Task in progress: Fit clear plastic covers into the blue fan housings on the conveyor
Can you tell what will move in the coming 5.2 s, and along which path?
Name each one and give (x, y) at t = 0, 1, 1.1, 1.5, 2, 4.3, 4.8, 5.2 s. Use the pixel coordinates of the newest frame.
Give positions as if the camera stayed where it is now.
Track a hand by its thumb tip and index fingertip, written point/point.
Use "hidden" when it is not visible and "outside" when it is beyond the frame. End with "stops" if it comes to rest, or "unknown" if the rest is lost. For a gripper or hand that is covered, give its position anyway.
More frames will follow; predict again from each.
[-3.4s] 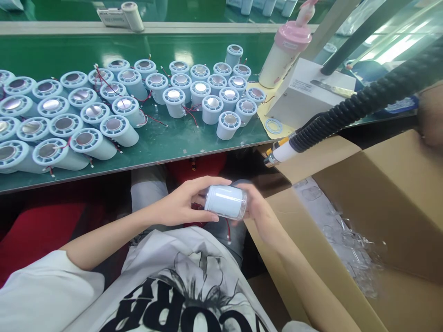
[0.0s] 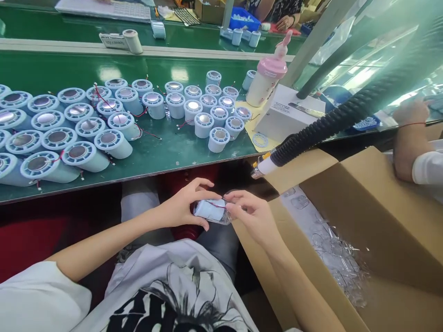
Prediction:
blue fan housing: (210, 210) (213, 218) (214, 219) (214, 219) (213, 220) (211, 52) (209, 68) (209, 68)
clear plastic cover: (221, 212) (224, 218) (224, 219) (225, 220) (225, 221) hidden hidden hidden
blue fan housing: (204, 125) (204, 125) (204, 125) (204, 125) (204, 125) (204, 125) (199, 124) (183, 165)
left hand: (211, 231)/(221, 201) (209, 239)/(226, 198) (208, 240)/(225, 199) (208, 240)/(227, 200) (205, 240)/(226, 202) (228, 64)/(207, 78) (212, 125)/(194, 107) (182, 152)/(193, 163)
right hand: (226, 203)/(231, 217) (227, 232)/(228, 207) (229, 230)/(228, 207) (232, 218)/(229, 207) (232, 203)/(223, 212) unknown

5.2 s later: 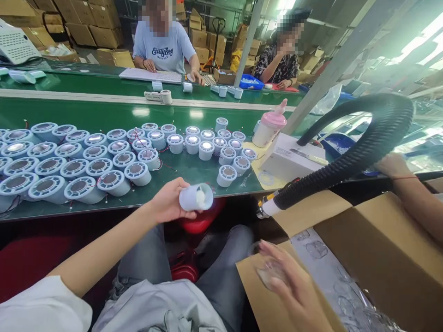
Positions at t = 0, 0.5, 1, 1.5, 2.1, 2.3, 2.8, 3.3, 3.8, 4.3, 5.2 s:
blue fan housing: (196, 197) (212, 233) (221, 238) (222, 249) (224, 253) (224, 254) (225, 253) (223, 247) (60, 133) (68, 147) (68, 147)
clear plastic cover: (273, 275) (228, 243) (230, 242) (231, 252) (233, 256) (233, 257) (234, 257) (239, 254) (273, 247) (258, 241) (233, 232)
blue fan housing: (226, 175) (226, 175) (226, 175) (226, 175) (226, 175) (226, 175) (226, 175) (226, 175) (226, 175) (226, 175) (209, 246)
left hand: (196, 186)/(205, 196) (220, 241)/(222, 224) (220, 260)/(229, 224) (215, 275)/(234, 229) (213, 278)/(234, 233) (213, 279)/(234, 234) (213, 277)/(234, 231) (218, 265)/(233, 234) (82, 140)/(64, 129) (149, 146)/(144, 148) (228, 229)/(221, 245)
right hand: (271, 275)/(262, 247) (222, 249)/(225, 254) (234, 253)/(232, 243) (232, 274)/(235, 242) (237, 264)/(236, 242) (239, 258)/(237, 244) (243, 241)/(235, 248) (246, 243)/(239, 245) (289, 247)/(274, 243) unknown

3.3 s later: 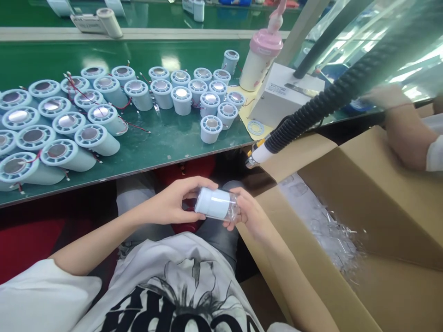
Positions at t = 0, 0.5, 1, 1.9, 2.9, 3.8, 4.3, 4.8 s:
blue fan housing: (213, 203) outside outside stops
clear plastic cover: (227, 207) (260, 195) (246, 192) (221, 188) (228, 196) (222, 202) (222, 208) (223, 210)
blue fan housing: (210, 128) (210, 128) (210, 128) (195, 206) (206, 194) (212, 201) (213, 207) (213, 210)
left hand: (206, 221)/(219, 190) outside (79, 93)/(80, 101) (212, 186)/(209, 202) (217, 202)/(216, 184) (209, 220)/(222, 181) (207, 228)/(223, 187) (205, 231)/(223, 190)
right hand: (233, 196)/(226, 199) (275, 192)/(260, 191) unknown

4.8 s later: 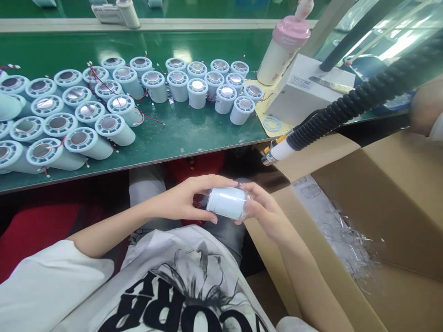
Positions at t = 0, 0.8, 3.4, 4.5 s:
blue fan housing: (226, 203) (226, 204) (209, 34) (209, 34)
blue fan housing: (154, 86) (154, 86) (165, 122) (221, 193)
clear plastic cover: hidden hidden (310, 190) (232, 195)
left hand: (217, 223)/(237, 184) (216, 224)/(238, 188) (176, 129)/(164, 112) (222, 211)/(232, 179)
right hand: (242, 199)/(239, 194) (242, 184)/(225, 212) (320, 188)/(289, 176) (239, 184)/(239, 196)

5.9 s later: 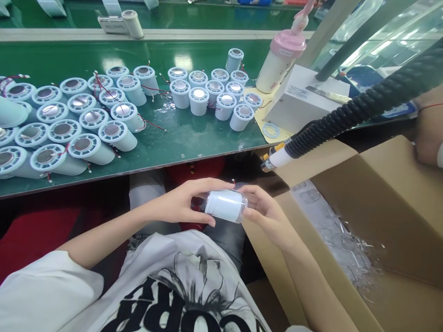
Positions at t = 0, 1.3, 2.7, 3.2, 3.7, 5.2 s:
blue fan housing: (224, 205) (225, 200) hidden (207, 43) stops
blue fan housing: (180, 93) (180, 93) (180, 93) (176, 93) (165, 104) (228, 200)
left hand: (216, 227)/(235, 186) (222, 213)/(231, 183) unknown

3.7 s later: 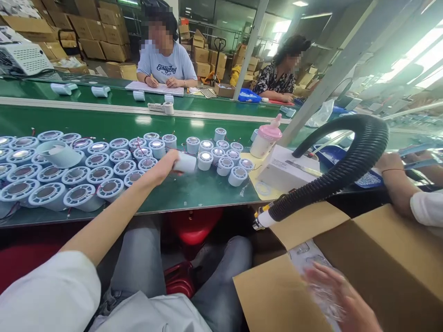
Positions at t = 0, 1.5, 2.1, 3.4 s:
blue fan housing: (184, 163) (226, 255) (226, 261) (223, 257)
left hand: (187, 157)/(189, 161) (220, 279)/(235, 235) (217, 288)/(237, 241) (216, 278)/(231, 242)

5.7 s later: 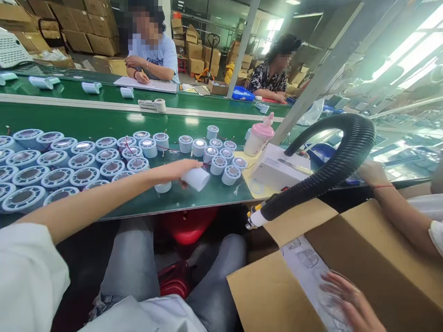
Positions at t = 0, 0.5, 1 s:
blue fan housing: (197, 178) (196, 270) (213, 255)
clear plastic cover: hidden (225, 246) (226, 258)
left hand: (205, 168)/(201, 177) (212, 259)/(210, 266) (212, 282)/(224, 242)

